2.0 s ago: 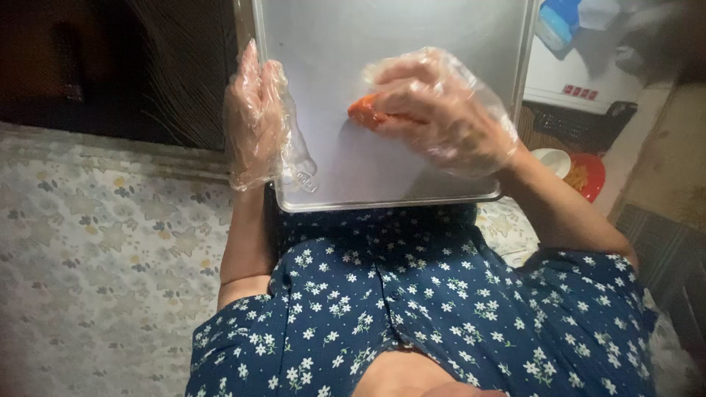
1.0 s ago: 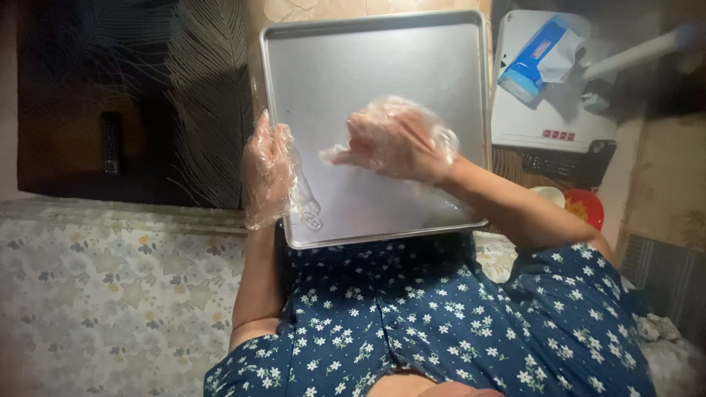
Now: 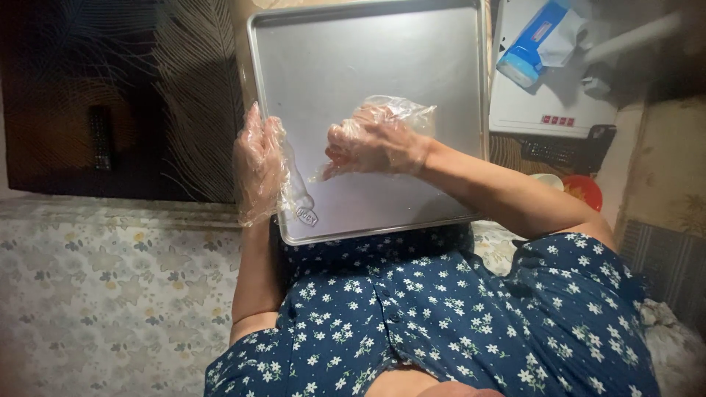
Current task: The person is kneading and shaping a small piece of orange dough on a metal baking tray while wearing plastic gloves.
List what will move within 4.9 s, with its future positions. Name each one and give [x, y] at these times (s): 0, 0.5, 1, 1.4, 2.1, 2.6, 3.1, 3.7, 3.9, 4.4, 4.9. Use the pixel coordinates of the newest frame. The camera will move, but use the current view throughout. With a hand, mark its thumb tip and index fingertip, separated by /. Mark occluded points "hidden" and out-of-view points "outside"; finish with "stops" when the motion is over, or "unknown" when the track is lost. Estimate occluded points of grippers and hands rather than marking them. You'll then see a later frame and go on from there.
orange dough: [344, 154] [358, 141] [366, 145] [373, 149] [353, 146] [381, 148] [378, 151] [367, 142] [372, 143] [363, 148] [356, 152]
right hand: [330, 173]/[333, 142] [342, 187]/[346, 148] [334, 174]/[331, 155] [366, 147]/[362, 150] [337, 160]/[349, 152] [346, 152]/[384, 157] [346, 181]/[362, 167] [363, 149]/[360, 141] [372, 157]/[362, 154] [330, 160]/[345, 143] [365, 179]/[366, 167]

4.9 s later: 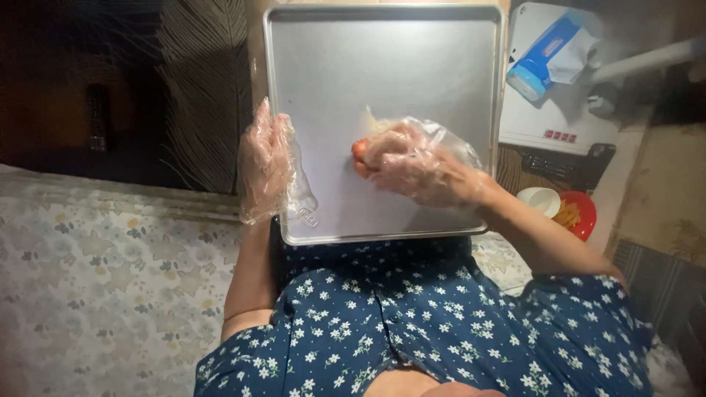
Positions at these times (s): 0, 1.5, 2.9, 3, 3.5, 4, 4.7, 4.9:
orange dough: [366, 156] [385, 141] [360, 142] [365, 143] [396, 154] [376, 138] [377, 152] [359, 156]
right hand: [374, 184]/[376, 172] [370, 157]/[368, 133] [337, 178]/[341, 141] [338, 171]/[343, 143] [380, 156]/[394, 157] [353, 166]/[356, 120] [339, 152]/[380, 156] [359, 175]/[377, 154]

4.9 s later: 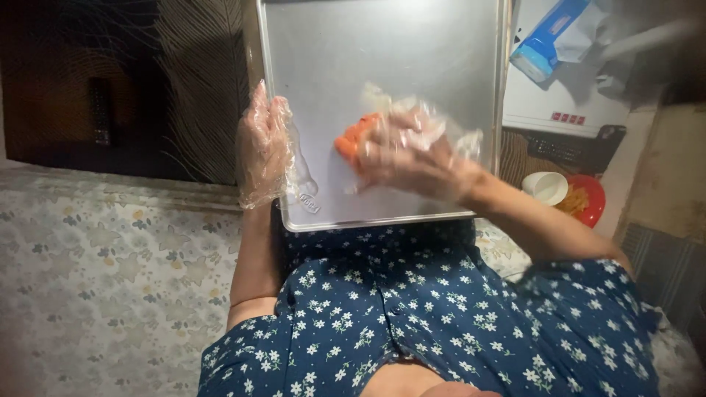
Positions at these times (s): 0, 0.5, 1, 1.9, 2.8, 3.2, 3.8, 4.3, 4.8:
orange dough: [357, 141] hidden hidden [354, 131] [360, 140] [357, 143] [362, 145] [365, 147] [374, 143]
right hand: [357, 160]/[376, 138] [330, 187]/[341, 150] [332, 159]/[357, 147] [331, 179]/[347, 149] [377, 141]/[357, 139] [341, 183]/[337, 147] [331, 138]/[349, 144] [380, 175]/[359, 178] [338, 181]/[346, 154]

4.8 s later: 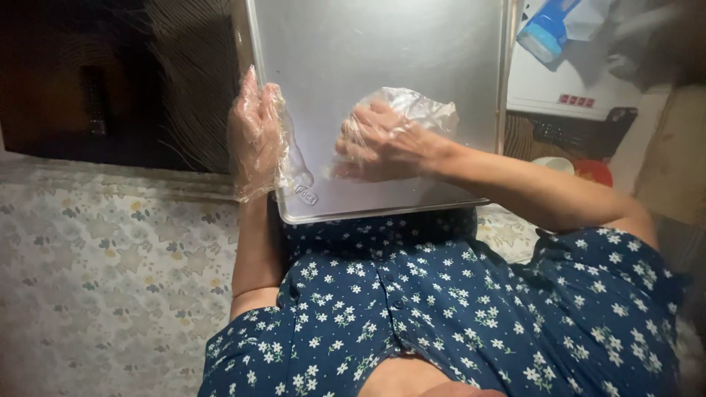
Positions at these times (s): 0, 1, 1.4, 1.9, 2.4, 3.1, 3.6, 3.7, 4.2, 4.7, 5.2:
orange dough: [370, 133] [391, 124] [391, 124] [391, 124] [391, 124] [381, 117] [364, 124] [365, 127] [369, 137] [367, 139] [361, 139]
left hand: [269, 88]/[255, 72] [327, 112]/[244, 54] [413, 139]/[449, 139] [476, 169]/[486, 176] [401, 209]/[426, 192] [324, 115]/[326, 113] [326, 114]/[327, 112] [326, 114]/[328, 111] [333, 110]/[331, 111] stops
right hand: [334, 172]/[343, 144] [524, 73]/[462, 14] [530, 80]/[536, 4] [525, 113]/outside [368, 112]/[368, 66] [358, 92]/[391, 117] [362, 132]/[353, 114] [340, 144]/[346, 115] [341, 137]/[369, 139] [366, 169]/[384, 154] [335, 146]/[353, 138]

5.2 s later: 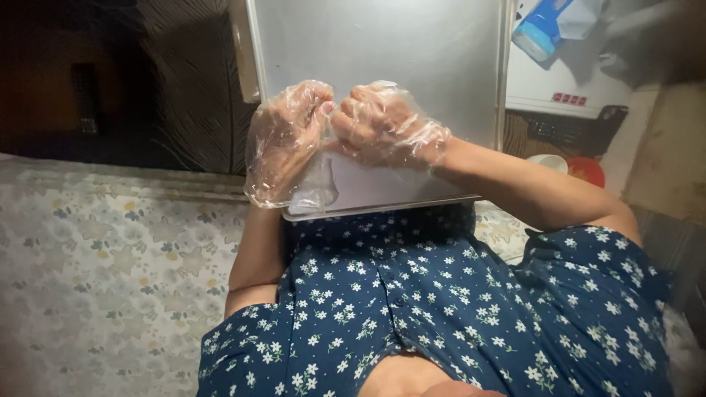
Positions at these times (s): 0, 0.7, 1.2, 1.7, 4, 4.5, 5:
orange dough: [360, 128] [352, 128] [382, 115] [397, 105] [410, 88] stops
left hand: [330, 101]/[330, 103] [336, 106]/[328, 96] [378, 142]/[379, 110] [409, 132]/[383, 131] [403, 129]/[415, 123] [398, 99]/[385, 117] [396, 124]/[399, 115]
right hand: [333, 138]/[351, 130] [369, 159]/[364, 143] [375, 142]/[374, 117] [382, 107]/[383, 93] [440, 83]/[411, 91] [465, 78]/[415, 91] [436, 86]/[401, 72]

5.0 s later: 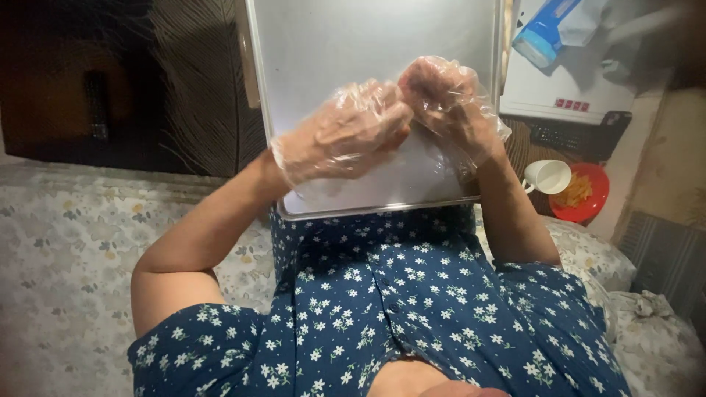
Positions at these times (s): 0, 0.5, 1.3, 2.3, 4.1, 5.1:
orange dough: [410, 99] [412, 134] [368, 126] [366, 130] [370, 102] [368, 120]
left hand: [396, 132]/[399, 122] [371, 122]/[400, 128] [345, 151]/[356, 132] [366, 143]/[363, 111] [346, 132]/[364, 113] [356, 112]/[354, 110]
right hand: [436, 94]/[402, 81] [404, 107]/[404, 97] [386, 132]/[374, 138] [376, 122]/[385, 130] [375, 106]/[380, 95] [392, 119]/[382, 111]

